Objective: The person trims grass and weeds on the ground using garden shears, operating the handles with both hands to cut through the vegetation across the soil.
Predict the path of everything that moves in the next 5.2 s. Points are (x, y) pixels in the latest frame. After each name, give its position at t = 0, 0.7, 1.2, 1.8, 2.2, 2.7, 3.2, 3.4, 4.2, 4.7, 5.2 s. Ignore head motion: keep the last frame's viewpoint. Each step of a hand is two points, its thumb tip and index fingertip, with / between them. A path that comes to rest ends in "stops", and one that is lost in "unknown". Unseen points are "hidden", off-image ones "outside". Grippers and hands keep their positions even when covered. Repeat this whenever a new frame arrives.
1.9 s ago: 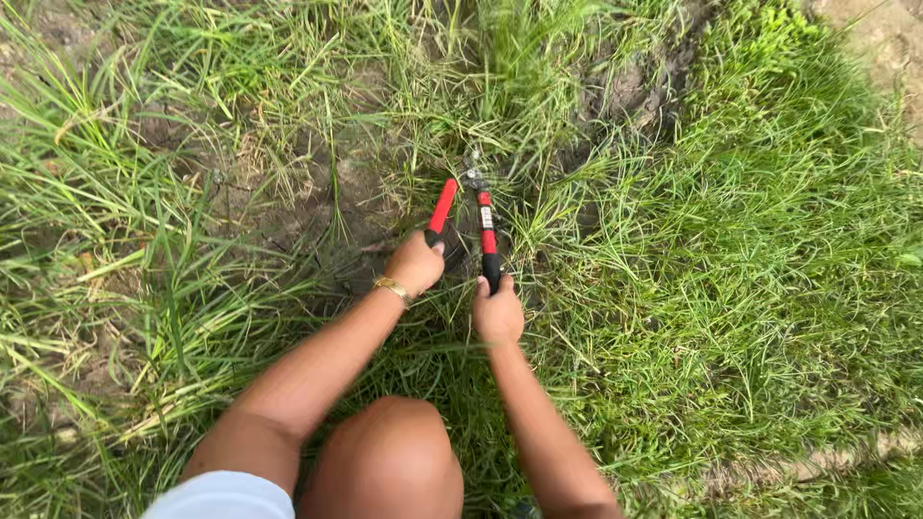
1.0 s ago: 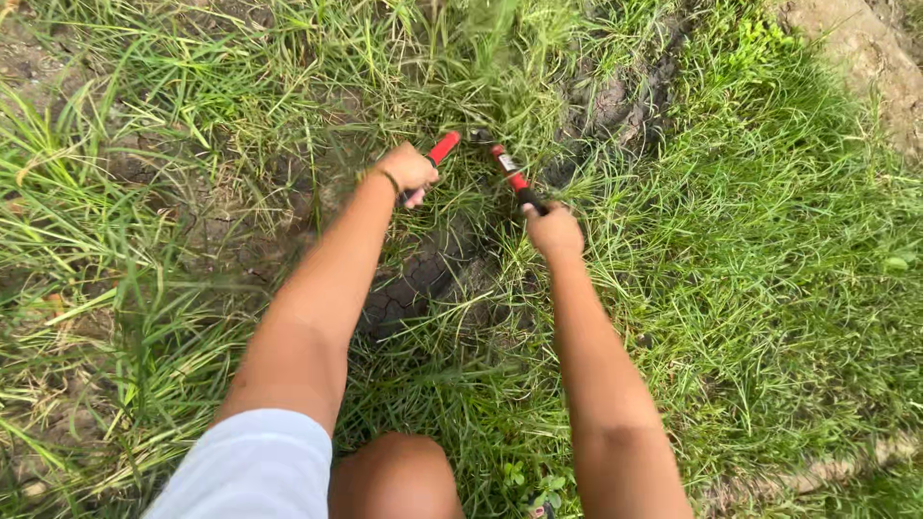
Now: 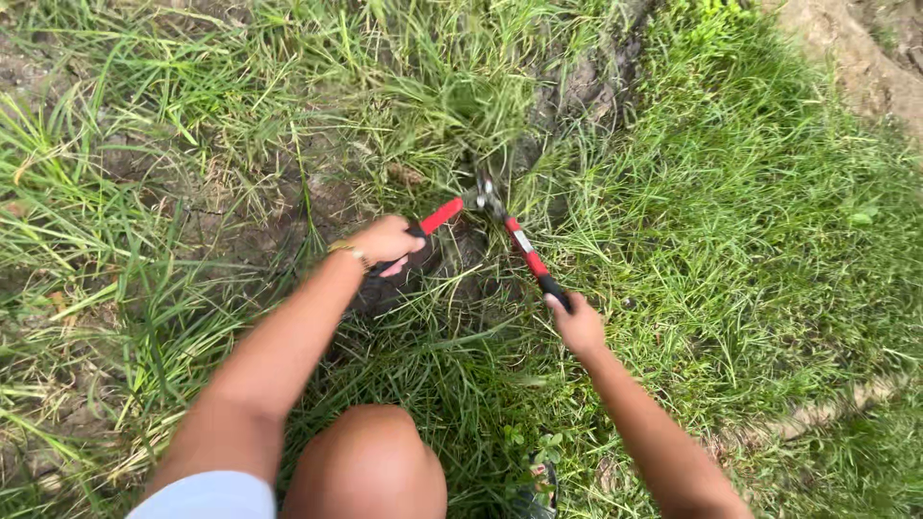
garden shears with red and black handles: (483, 196) (489, 278) (533, 264) (588, 227) (626, 292) (670, 259) (670, 271) (649, 300) (609, 321) (612, 275) (688, 274)
left hand: (422, 244)/(411, 255) (352, 329)/(343, 333) (459, 329)/(445, 330) (556, 298)/(542, 298) (534, 324)/(526, 324) (605, 279)/(594, 278) (620, 324)/(609, 323) (580, 346)/(573, 339) (551, 391)/(541, 381) (548, 341)/(537, 335) (621, 277)/(607, 279)
right hand: (547, 297)/(563, 296) (633, 383)/(633, 364) (602, 385)/(609, 371) (581, 339)/(590, 342) (672, 424)/(679, 412) (697, 363)/(700, 362) (639, 371)/(641, 371) (649, 424)/(658, 418) (627, 453)/(636, 447) (632, 403)/(640, 394) (717, 382)/(718, 385)

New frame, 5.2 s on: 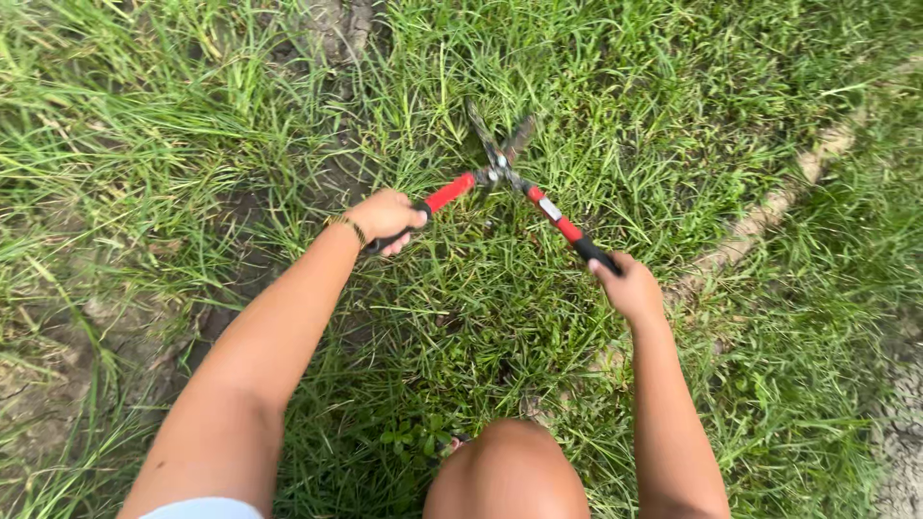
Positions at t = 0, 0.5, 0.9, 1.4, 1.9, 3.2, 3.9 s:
garden shears with red and black handles: (496, 170) (443, 199) (463, 264) (633, 288) (632, 281) outside hidden
left hand: (423, 219)/(414, 228) (393, 298)/(381, 301) (350, 363)/(349, 353) (551, 311)/(539, 314) (562, 343)/(554, 335) outside unknown
right hand: (592, 264)/(605, 261) (504, 317)/(520, 309) (562, 412)/(581, 387) (696, 440)/(708, 449) (623, 418)/(644, 422) outside unknown

